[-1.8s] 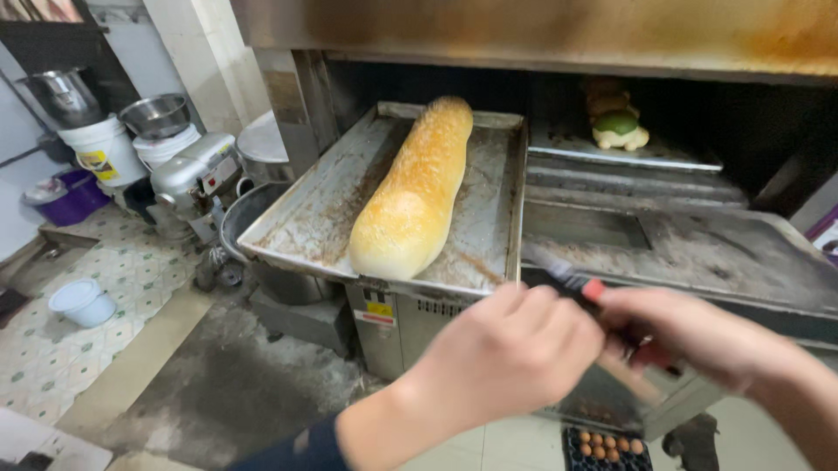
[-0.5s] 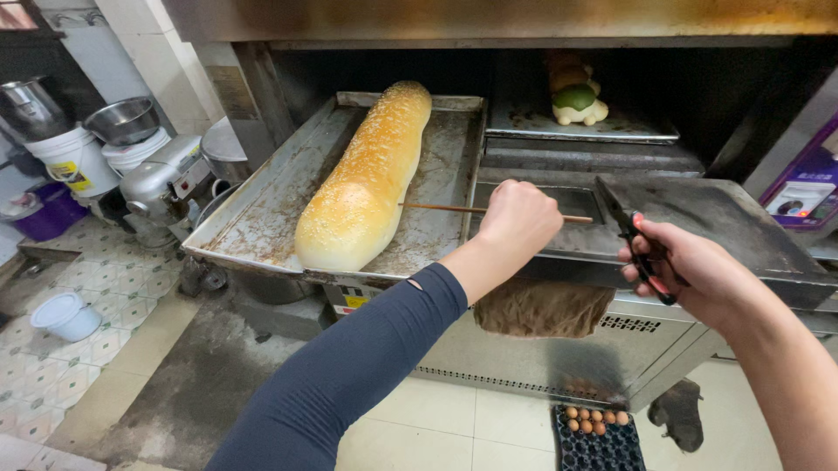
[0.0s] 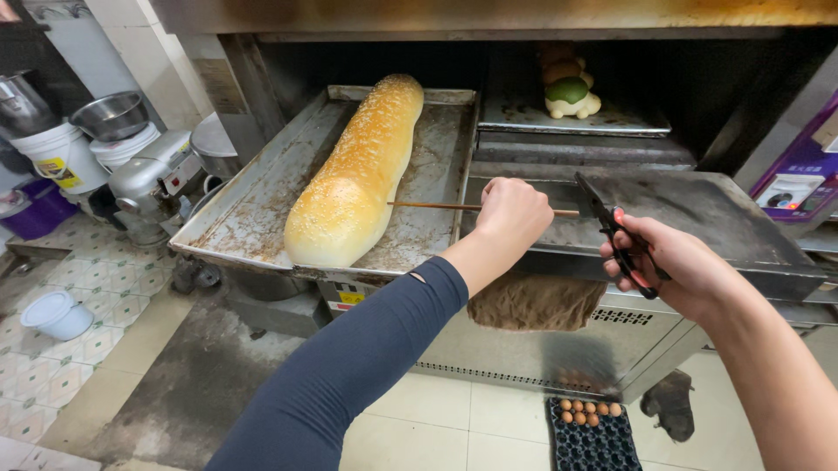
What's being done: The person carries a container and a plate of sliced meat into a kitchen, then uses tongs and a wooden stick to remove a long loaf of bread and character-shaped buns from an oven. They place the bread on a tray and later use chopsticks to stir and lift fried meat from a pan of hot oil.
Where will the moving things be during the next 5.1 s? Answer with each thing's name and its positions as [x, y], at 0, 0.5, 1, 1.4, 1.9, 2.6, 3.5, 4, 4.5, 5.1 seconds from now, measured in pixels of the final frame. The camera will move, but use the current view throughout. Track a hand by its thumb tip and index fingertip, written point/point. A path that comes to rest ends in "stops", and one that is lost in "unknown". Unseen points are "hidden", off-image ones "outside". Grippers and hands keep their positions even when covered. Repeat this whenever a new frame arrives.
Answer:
wooden chopstick: [482, 208] [533, 152] [254, 107] [251, 123] [271, 158] [287, 173] [187, 167] [158, 241] [207, 302] [160, 248]
red and black pliers: [615, 235] [596, 225] [541, 156] [455, 135] [449, 137] [434, 139] [513, 181] [537, 179] [514, 181] [489, 199]
baking tray with long bread loaf: [351, 175] [351, 175] [351, 175] [351, 175] [351, 175] [351, 175] [358, 154] [378, 157] [364, 155] [338, 133]
left hand: [516, 219]/[513, 221] [517, 161]/[503, 158] [199, 103]/[221, 107] [194, 130]/[222, 126] [231, 149]/[241, 147] [264, 166]/[271, 165] [151, 182]/[173, 173] [133, 263]/[145, 256] [173, 322]/[190, 312] [119, 263]/[144, 253]
right hand: [624, 210]/[628, 245] [599, 207]/[593, 244] [549, 143]/[545, 186] [461, 130]/[462, 166] [445, 137]/[452, 172] [431, 135]/[439, 178] [505, 167]/[527, 189] [525, 184]/[539, 192] [509, 183]/[525, 196] [479, 193]/[495, 211]

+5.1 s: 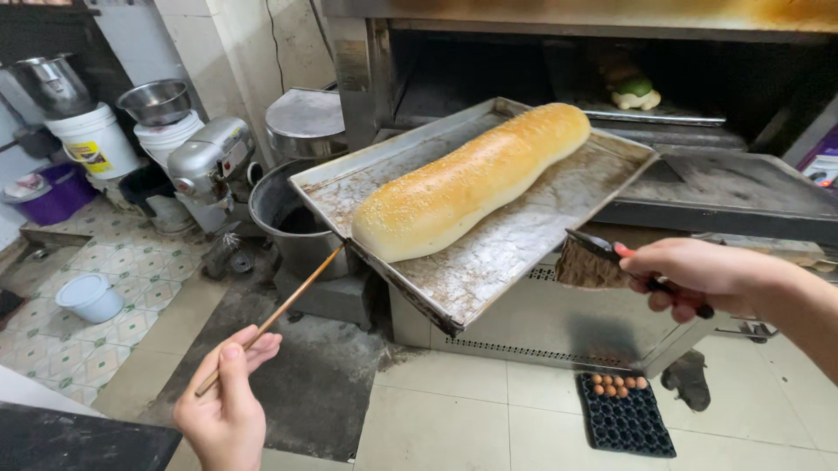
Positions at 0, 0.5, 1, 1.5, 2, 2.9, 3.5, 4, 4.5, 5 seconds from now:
wooden chopstick: [270, 321] [301, 259] [320, 245] [383, 301] [440, 307] [452, 305] [315, 253] [311, 182] [367, 140] [354, 107]
red and black pliers: [631, 267] [600, 312] [538, 293] [486, 268] [762, 292] [743, 294] [591, 310] [496, 214] [472, 172] [448, 145]
baking tray with long bread loaf: [474, 196] [510, 217] [557, 220] [545, 214] [510, 215] [545, 198] [491, 196] [455, 138] [443, 123] [427, 108]
left hand: [229, 341]/[249, 327] [277, 270]/[292, 265] [301, 268]/[306, 257] [362, 326]/[369, 310] [417, 332]/[425, 315] [431, 336]/[434, 317] [285, 269]/[297, 261] [283, 198]/[294, 191] [350, 144]/[356, 144] [339, 110]/[344, 111]
right hand: [617, 260]/[641, 280] [597, 302]/[613, 328] [532, 276]/[553, 298] [474, 251]/[490, 271] [756, 265]/[785, 306] [737, 286]/[758, 311] [594, 304]/[604, 327] [489, 197]/[501, 209] [463, 159]/[473, 168] [439, 133]/[450, 141]

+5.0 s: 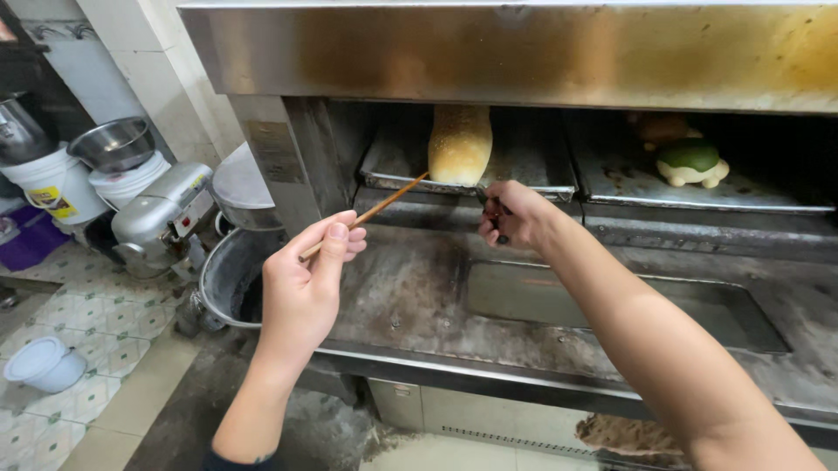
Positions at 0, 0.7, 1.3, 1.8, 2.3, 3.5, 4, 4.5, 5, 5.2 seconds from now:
wooden chopstick: [364, 216] [403, 214] [542, 209] [562, 232] [536, 291] outside outside outside [385, 347] [384, 324]
red and black pliers: [495, 212] [592, 238] [681, 235] [700, 237] [837, 368] outside outside outside outside [772, 410]
baking tray with long bread loaf: [467, 152] [478, 126] stops
baking tray with character-shaped buns: [687, 164] [687, 164] [687, 164] [647, 166] [721, 212] [643, 253] [644, 249] [679, 260] [693, 282] [673, 277]
left hand: [340, 230]/[351, 216] [393, 224]/[400, 214] [538, 219]/[531, 205] [559, 244]/[550, 231] [510, 296]/[516, 289] outside outside outside [357, 355]/[367, 341] [355, 354]/[363, 330]
right hand: [484, 195]/[499, 209] [590, 220]/[605, 243] [674, 219]/[691, 238] [686, 223]/[704, 236] [817, 335]/outside outside outside outside [835, 399]/outside [760, 394]/[799, 423]

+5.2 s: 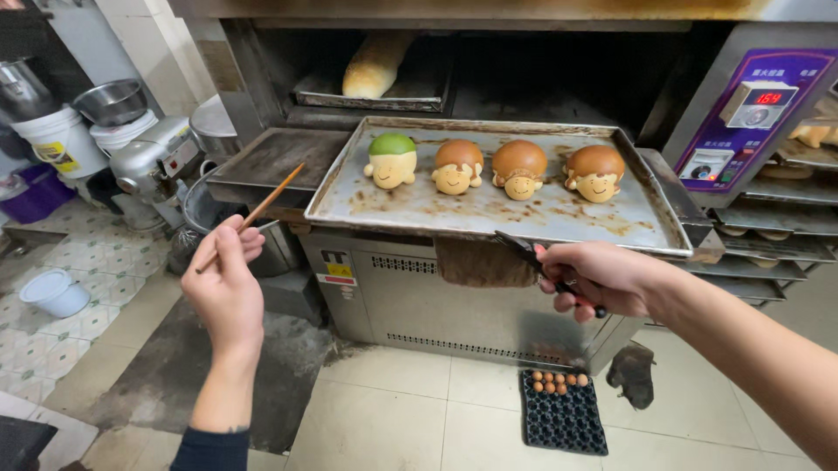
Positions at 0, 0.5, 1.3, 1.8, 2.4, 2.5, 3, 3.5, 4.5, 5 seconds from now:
wooden chopstick: [253, 216] [317, 253] [476, 238] [397, 291] [361, 328] [355, 318] [370, 239] [323, 224] [363, 126] [321, 110]
red and black pliers: [547, 268] [524, 262] [690, 180] [702, 232] [728, 371] [728, 404] [650, 406] [594, 253] [529, 130] [512, 128]
baking tray with character-shaped buns: [495, 181] [453, 182] [473, 172] [481, 208] [513, 243] [523, 250] [534, 238] [524, 157] [475, 87] [475, 71]
left hand: [224, 233]/[239, 222] [288, 269]/[305, 256] [460, 247]/[463, 237] [381, 310]/[385, 288] [337, 348]/[353, 330] [325, 332]/[345, 316] [343, 242]/[360, 235] [290, 232]/[312, 223] [348, 128]/[356, 124] [308, 105]/[322, 109]
right hand: [541, 259]/[562, 274] [522, 253]/[531, 280] [679, 169]/[698, 192] [689, 217]/[716, 238] [718, 349]/[757, 389] [714, 374]/[752, 424] [652, 371]/[670, 419] [589, 234]/[605, 254] [523, 120]/[536, 126] [503, 116]/[519, 150]

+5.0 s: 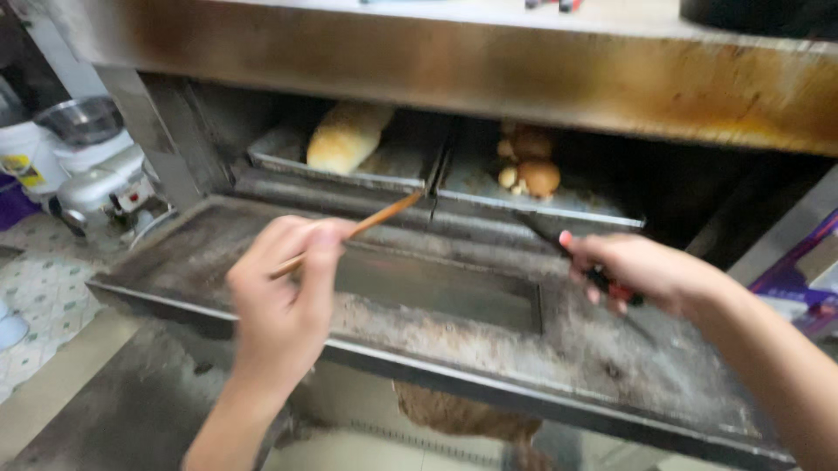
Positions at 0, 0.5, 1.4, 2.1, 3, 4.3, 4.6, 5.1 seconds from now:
wooden chopstick: [347, 234] [384, 256] [416, 276] [469, 233] [594, 97] hidden hidden hidden
red and black pliers: [576, 255] [420, 228] [582, 245] [684, 221] outside hidden hidden hidden
steel oven door: [419, 294] [419, 294] [450, 228] [531, 222] [660, 127] hidden hidden hidden
brown cloth: [465, 413] [465, 413] [524, 314] [600, 263] [764, 155] hidden hidden hidden
left hand: [330, 229]/[349, 229] [261, 337]/[267, 335] [404, 223]/[407, 223] [464, 172]/[470, 183] [661, 31]/[665, 68] unknown
right hand: [567, 239]/[581, 283] [423, 248]/[453, 274] [564, 277]/[585, 309] [681, 246]/[701, 267] outside unknown

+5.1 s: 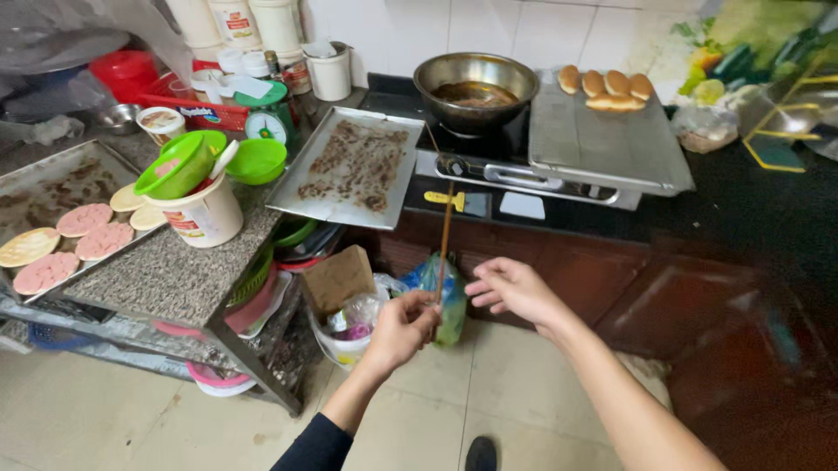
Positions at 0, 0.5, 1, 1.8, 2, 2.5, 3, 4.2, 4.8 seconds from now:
wooden chopstick: [444, 249] [393, 169] [430, 150] [437, 141] [439, 143] [421, 138] [495, 88] [486, 59] [472, 46]
wooden chopstick: [433, 141] [433, 141] [433, 141] [440, 136] [442, 139] [428, 132] [500, 84] [490, 54] [477, 43]
left hand: [436, 309]/[438, 302] [404, 199]/[399, 192] [437, 171]/[433, 166] [442, 157]/[445, 169] [449, 159]/[452, 165] [419, 164]/[426, 169] [486, 106]/[482, 101] [498, 59]/[493, 65] [488, 47]/[483, 54]
right hand: [484, 269]/[476, 274] [518, 140]/[510, 152] [517, 128]/[512, 139] [495, 139]/[490, 151] [504, 141]/[498, 154] [454, 129]/[448, 138] [497, 86]/[488, 96] [566, 37]/[559, 48] [569, 37]/[562, 48]

